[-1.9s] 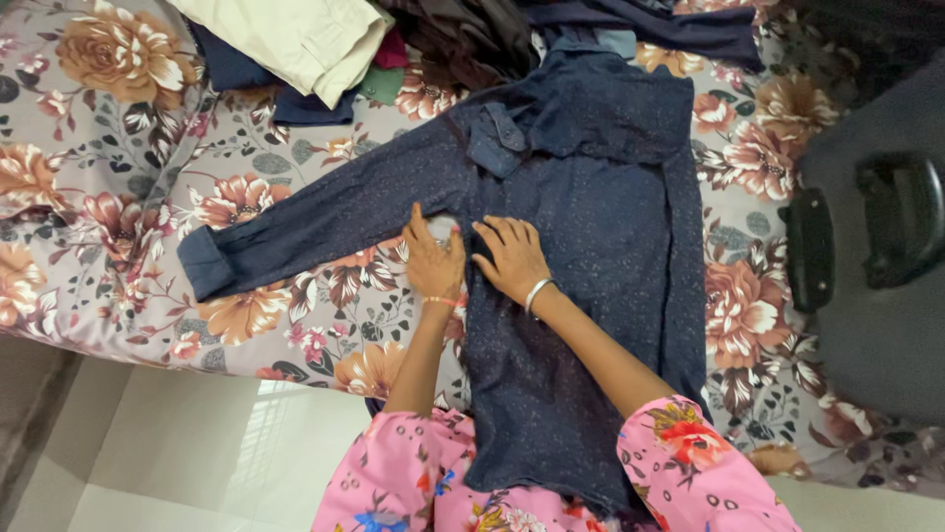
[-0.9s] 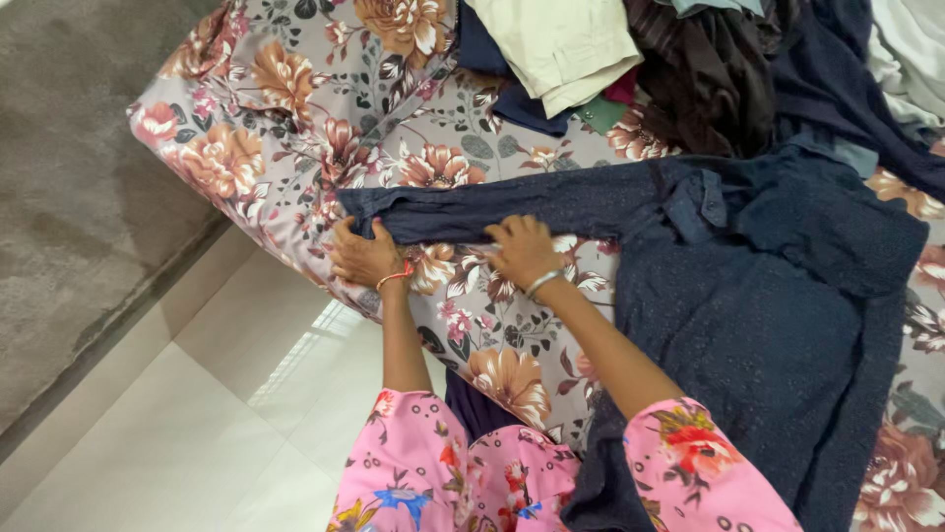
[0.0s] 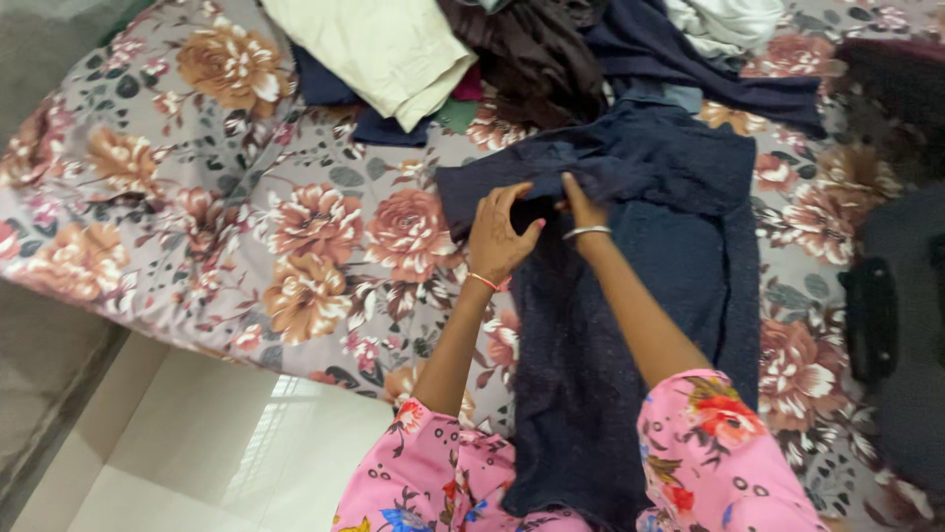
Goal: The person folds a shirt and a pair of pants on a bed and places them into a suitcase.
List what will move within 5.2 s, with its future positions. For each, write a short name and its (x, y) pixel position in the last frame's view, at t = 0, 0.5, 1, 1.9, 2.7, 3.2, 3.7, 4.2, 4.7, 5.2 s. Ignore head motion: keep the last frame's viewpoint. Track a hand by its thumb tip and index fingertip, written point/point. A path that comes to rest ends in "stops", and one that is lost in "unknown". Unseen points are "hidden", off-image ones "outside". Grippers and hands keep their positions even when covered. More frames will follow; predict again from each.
navy speckled shirt: (635, 281) (629, 310) (627, 304) (624, 277) (625, 289) (638, 289) (623, 290) (620, 292) (627, 297) (643, 320)
left hand: (550, 225)/(536, 186) (590, 231)/(592, 194) (569, 184)/(562, 166) (532, 144)/(533, 130) (625, 231)/(638, 201) (677, 197)/(664, 188) (605, 176)/(589, 172) (623, 232)/(614, 184) (578, 265)/(560, 222) (562, 343)/(539, 312)
right hand: (567, 179)/(565, 186) (731, 187)/(728, 192) (743, 212)/(796, 230) (687, 161)/(696, 148) (767, 225)/(803, 216) (765, 216)/(799, 194) (675, 228)/(676, 199) (647, 233)/(670, 194) (636, 296)/(662, 249) (546, 302)/(559, 280)

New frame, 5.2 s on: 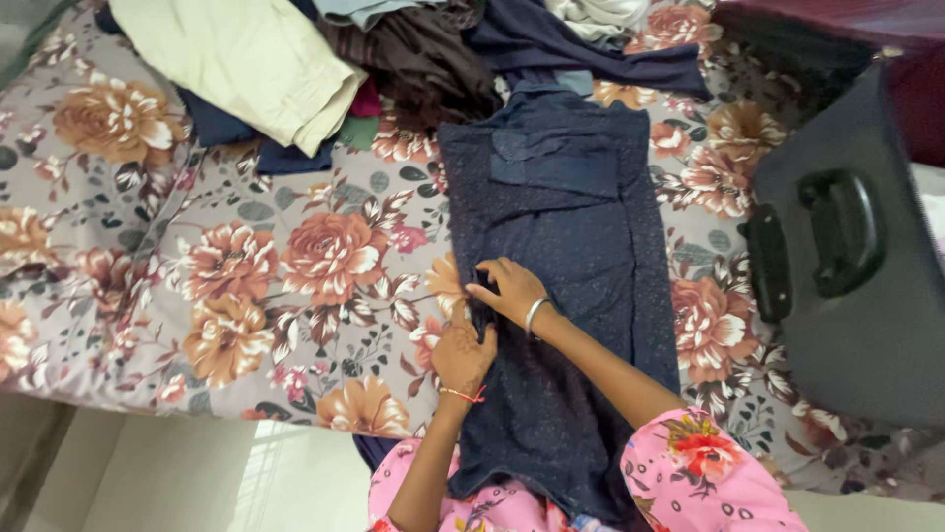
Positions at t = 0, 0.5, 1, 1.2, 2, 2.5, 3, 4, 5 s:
navy speckled shirt: (564, 288) (568, 284) (559, 292) (559, 293) (547, 221) (548, 218) (544, 215) (544, 216) (554, 224)
left hand: (491, 325)/(465, 300) (493, 393)/(502, 367) (484, 416)/(500, 377) (487, 422)/(515, 380) (475, 344)/(478, 336) (491, 264)/(476, 269) (471, 226)/(453, 229) (448, 297)/(481, 252) (467, 291)/(476, 249)
right hand: (471, 289)/(481, 266) (504, 311)/(499, 277) (635, 368)/(599, 350) (682, 412)/(639, 389) (651, 318)/(646, 295) (635, 266)/(656, 262) (633, 224)/(648, 238) (672, 284)/(636, 255) (661, 281)/(644, 261)

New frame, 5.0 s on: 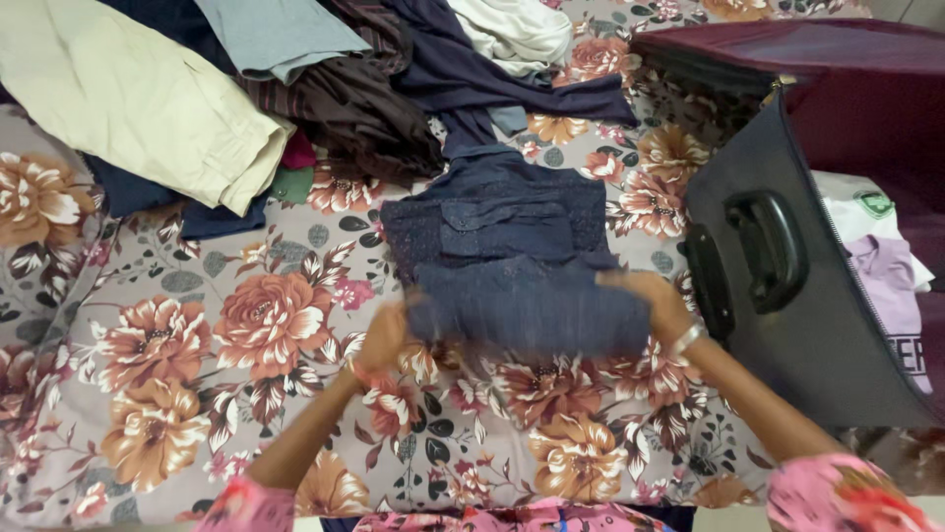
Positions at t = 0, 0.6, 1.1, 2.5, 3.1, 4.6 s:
navy speckled shirt: (509, 259) (497, 212) (496, 214) (495, 208) (494, 196) (505, 294)
left hand: (428, 337)/(433, 292) (405, 231)/(400, 233) (397, 201)/(383, 211) (405, 212)/(393, 214) (414, 213)/(413, 200) (441, 345)/(455, 325)
right hand: (621, 305)/(602, 286) (587, 200)/(584, 196) (595, 200)/(600, 209) (565, 191)/(574, 184) (566, 173)/(560, 173) (548, 321)/(528, 278)

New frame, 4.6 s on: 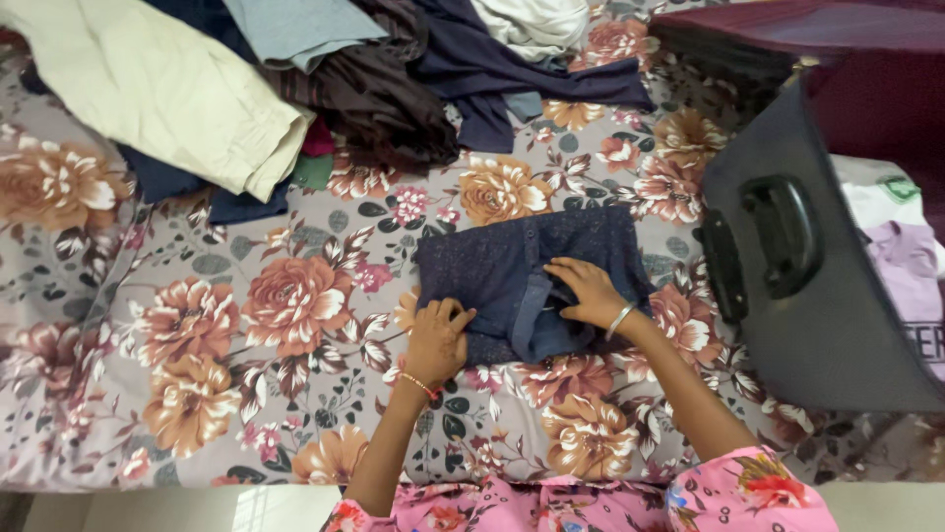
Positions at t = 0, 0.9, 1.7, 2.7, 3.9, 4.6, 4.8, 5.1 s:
left hand: (462, 332)/(476, 312) (431, 292)/(409, 283) (442, 298)/(421, 286) (527, 257)/(496, 215) (457, 284)/(416, 278) (461, 294)/(425, 283) (464, 297)/(424, 282) (462, 301)/(442, 286)
right hand: (565, 311)/(546, 269) (634, 267)/(648, 255) (628, 268)/(639, 265) (568, 253)/(593, 206) (630, 264)/(647, 245) (622, 275)/(630, 265) (613, 277)/(630, 258) (620, 274)/(621, 269)

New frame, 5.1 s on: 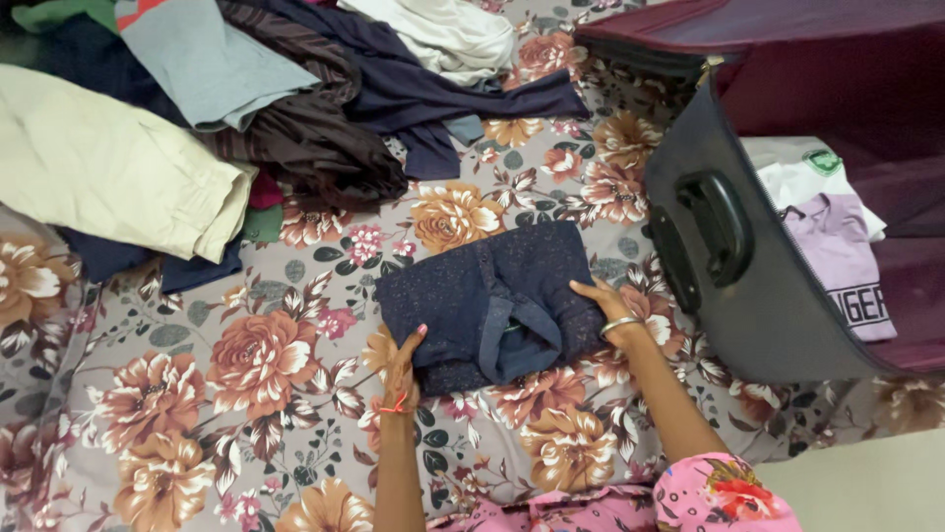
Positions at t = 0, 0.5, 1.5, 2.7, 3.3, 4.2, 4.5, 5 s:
navy speckled shirt: (490, 306) (499, 305) (720, 230) (829, 232) (788, 265) (787, 273) (789, 273) (837, 278)
left hand: (425, 337)/(405, 324) (411, 342)/(405, 337) (565, 269)/(559, 226) (721, 239)/(689, 230) (716, 244)/(665, 246) (735, 197)/(669, 216) (755, 198)/(698, 195) (804, 162)/(774, 132)
right hand: (576, 284)/(579, 277) (590, 283)/(585, 266) (926, 238)/(907, 194) outside (889, 255)/(879, 217) (896, 237)/(906, 233) (862, 231)/(864, 219) (823, 168)/(812, 151)

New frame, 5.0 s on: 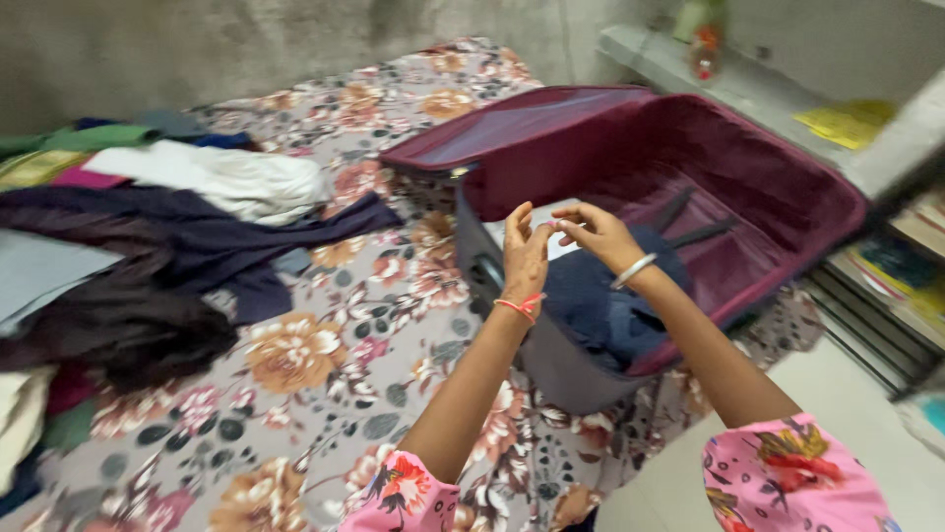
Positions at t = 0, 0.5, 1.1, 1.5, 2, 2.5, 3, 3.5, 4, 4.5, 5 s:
dark brown pants: (145, 332) (145, 332) (145, 332) (145, 332) (145, 332) (204, 374) (299, 386) (369, 373) (353, 367) (347, 394) (344, 394)
left hand: (547, 224)/(527, 206) (376, 296)/(366, 281) (245, 432)/(227, 414) (226, 398)/(183, 381) (230, 389)/(216, 373) (301, 443)/(299, 440) (341, 450)/(320, 430) (333, 455)/(281, 446) (345, 442)/(330, 423) (349, 513)/(322, 458) (352, 467)/(335, 444)
right hand: (564, 225)/(556, 214) (389, 295)/(382, 274) (266, 426)/(249, 397) (242, 390)/(223, 358) (247, 372)/(232, 342) (293, 401)/(289, 370) (379, 424)/(388, 401) (463, 361)/(495, 349) (389, 439)/(397, 387) (444, 398)/(450, 376) (459, 416)/(446, 389)

